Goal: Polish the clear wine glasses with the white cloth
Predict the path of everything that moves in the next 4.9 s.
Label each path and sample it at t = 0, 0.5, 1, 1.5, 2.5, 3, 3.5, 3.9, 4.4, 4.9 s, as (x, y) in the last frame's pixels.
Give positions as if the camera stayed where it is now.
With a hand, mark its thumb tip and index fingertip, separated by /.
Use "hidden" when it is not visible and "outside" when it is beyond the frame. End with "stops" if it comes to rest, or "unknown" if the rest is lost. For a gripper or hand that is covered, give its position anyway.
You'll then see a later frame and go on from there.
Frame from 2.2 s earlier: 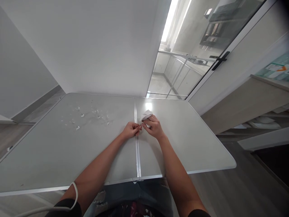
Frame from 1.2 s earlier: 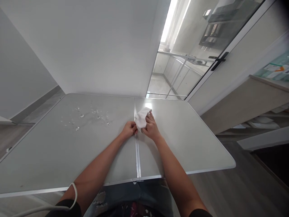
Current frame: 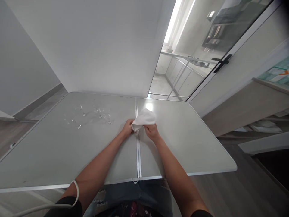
white cloth: (144, 119) (148, 123) (145, 116) (142, 120) (140, 129) (139, 133) (138, 131) (137, 130) (137, 128) (144, 121)
clear wine glass: (141, 122) (145, 125) (141, 119) (139, 119) (135, 121) (136, 120) (135, 121) (134, 119) (134, 119) (134, 117)
left hand: (139, 126)/(138, 127) (143, 130)/(140, 134) (140, 122)/(141, 127) (141, 124)/(140, 128) (133, 119)/(135, 115) (134, 119)/(136, 115) (134, 119)/(136, 114) (135, 119)/(134, 113) (136, 120)/(134, 113) (136, 121)/(130, 112)
right hand: (144, 124)/(140, 126) (151, 118)/(148, 121) (146, 119)/(145, 113) (141, 122)/(139, 122) unknown

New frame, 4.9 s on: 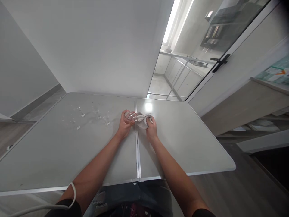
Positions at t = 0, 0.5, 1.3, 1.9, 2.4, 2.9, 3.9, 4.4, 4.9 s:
white cloth: (144, 122) (147, 121) (139, 114) (138, 122) (138, 118) (144, 112) (141, 116) (136, 119) (136, 132)
clear wine glass: (133, 117) (139, 125) (131, 122) (129, 120) (130, 119) (141, 124) (138, 122) (132, 117) (133, 119)
left hand: (135, 121)/(130, 112) (144, 129)/(143, 125) (138, 122)/(137, 120) (136, 120)/(135, 118) (136, 120)/(136, 118) (144, 131)/(141, 134) (141, 125)/(139, 130) (131, 118)/(138, 117) (130, 116)/(134, 115)
right hand: (149, 117)/(147, 117) (144, 120)/(143, 120) (143, 120)/(142, 113) (141, 121)/(138, 118) (142, 120)/(140, 114) (142, 125)/(140, 115) (146, 118)/(143, 114) (136, 127)/(132, 123) (135, 129)/(137, 134)

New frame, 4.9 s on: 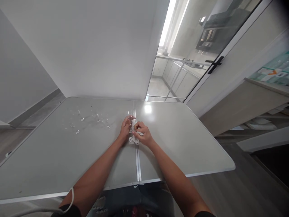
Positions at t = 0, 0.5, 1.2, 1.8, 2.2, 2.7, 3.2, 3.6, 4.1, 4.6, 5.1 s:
white cloth: (135, 134) (137, 136) (153, 126) (151, 126) (151, 126) (151, 126) (154, 131) (145, 126) (143, 141) (149, 137) (147, 136)
clear wine glass: (131, 122) (138, 122) (157, 119) (155, 119) (155, 118) stops
clear wine glass: (107, 122) (107, 122) (107, 122) (107, 122) (107, 122) (105, 121) (118, 122) (135, 131) (129, 127) (135, 132) (135, 133)
left hand: (129, 119)/(133, 117) (137, 127)/(139, 119) (135, 121)/(137, 123) (133, 124)/(135, 126) (112, 117)/(105, 116) (112, 117)/(100, 116) (122, 119)/(116, 115) (135, 125)/(141, 126) (126, 118)/(134, 119) (134, 127)/(142, 128) (134, 128)/(143, 129)
right hand: (133, 131)/(136, 137) (135, 130)/(133, 130) (155, 120)/(154, 121) (154, 120)/(155, 120) (154, 120)/(154, 120) (154, 120)/(155, 119) (153, 122)/(157, 124) (154, 115)/(149, 122) (148, 117)/(145, 122) (153, 117)/(155, 118) (148, 121)/(148, 120)

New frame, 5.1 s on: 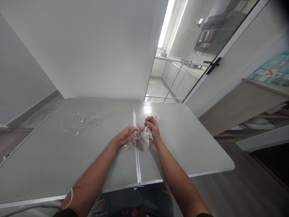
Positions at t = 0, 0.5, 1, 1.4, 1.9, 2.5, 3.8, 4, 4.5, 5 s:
white cloth: (146, 137) (139, 139) (139, 132) (148, 120) (142, 135) (147, 124) (142, 128) stops
clear wine glass: (135, 134) (130, 129) (131, 128) (136, 130) (134, 137) (140, 128) (134, 127) stops
left hand: (133, 129)/(143, 130) (125, 120)/(133, 120) (126, 121)/(133, 119) (135, 125)/(139, 123) (138, 132)/(140, 132) (135, 126)/(139, 122) (127, 123)/(129, 127) (128, 123)/(129, 127) stops
right hand: (148, 122)/(148, 121) (143, 133)/(140, 127) (143, 124)/(144, 126) (154, 119)/(152, 117) (140, 133)/(136, 126) (147, 121)/(146, 116) (141, 129)/(139, 118) (142, 127)/(140, 121) (143, 126)/(141, 119) (144, 125)/(143, 117)

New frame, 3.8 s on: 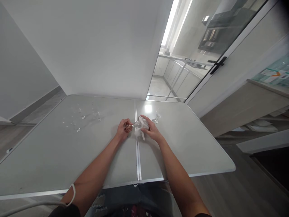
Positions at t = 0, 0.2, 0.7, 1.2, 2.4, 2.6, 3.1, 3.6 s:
white cloth: (143, 127) (142, 128) (143, 127) (144, 126) (147, 125) (147, 122) (150, 120) (147, 126)
clear wine glass: (135, 125) (136, 125) (137, 125) (137, 124) (144, 126) (144, 125) (144, 124) (144, 127)
left hand: (129, 120)/(130, 125) (130, 121)/(131, 125) (130, 121)/(130, 125) (131, 122)/(132, 125) (141, 131)/(144, 129) (141, 130)/(144, 130) (141, 129)/(143, 132) (140, 131)/(142, 134)
right hand: (142, 127)/(141, 116) (143, 125)/(141, 119) (144, 125)/(143, 118) (146, 123)/(145, 115) (148, 122)/(146, 119) (147, 122)/(147, 116) (156, 117)/(157, 116) (152, 118)/(146, 117)

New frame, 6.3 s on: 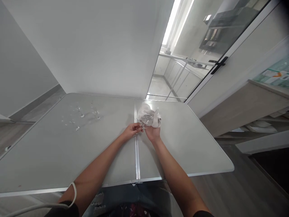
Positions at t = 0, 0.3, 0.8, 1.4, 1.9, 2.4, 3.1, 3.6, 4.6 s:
white cloth: (150, 117) (138, 123) (137, 129) (135, 127) (136, 127) (136, 127) (144, 117) (145, 118) (146, 121)
clear wine glass: (145, 122) (138, 118) (134, 121) (132, 121) (132, 121) (131, 121) (131, 119) (133, 121) (133, 121)
left hand: (143, 129)/(143, 130) (140, 124)/(138, 121) (134, 120)/(136, 115) (132, 119)/(133, 115) (132, 119)/(133, 116) (131, 118)/(132, 115) (135, 122)/(127, 115) (137, 124)/(129, 117) (138, 126)/(132, 117)
right hand: (156, 117)/(146, 116) (139, 123)/(138, 122) (136, 128)/(137, 129) (136, 128)/(137, 129) (136, 127)/(137, 128) (136, 126)/(136, 126) (142, 120)/(142, 118) (144, 120)/(144, 119) (143, 121)/(146, 122)

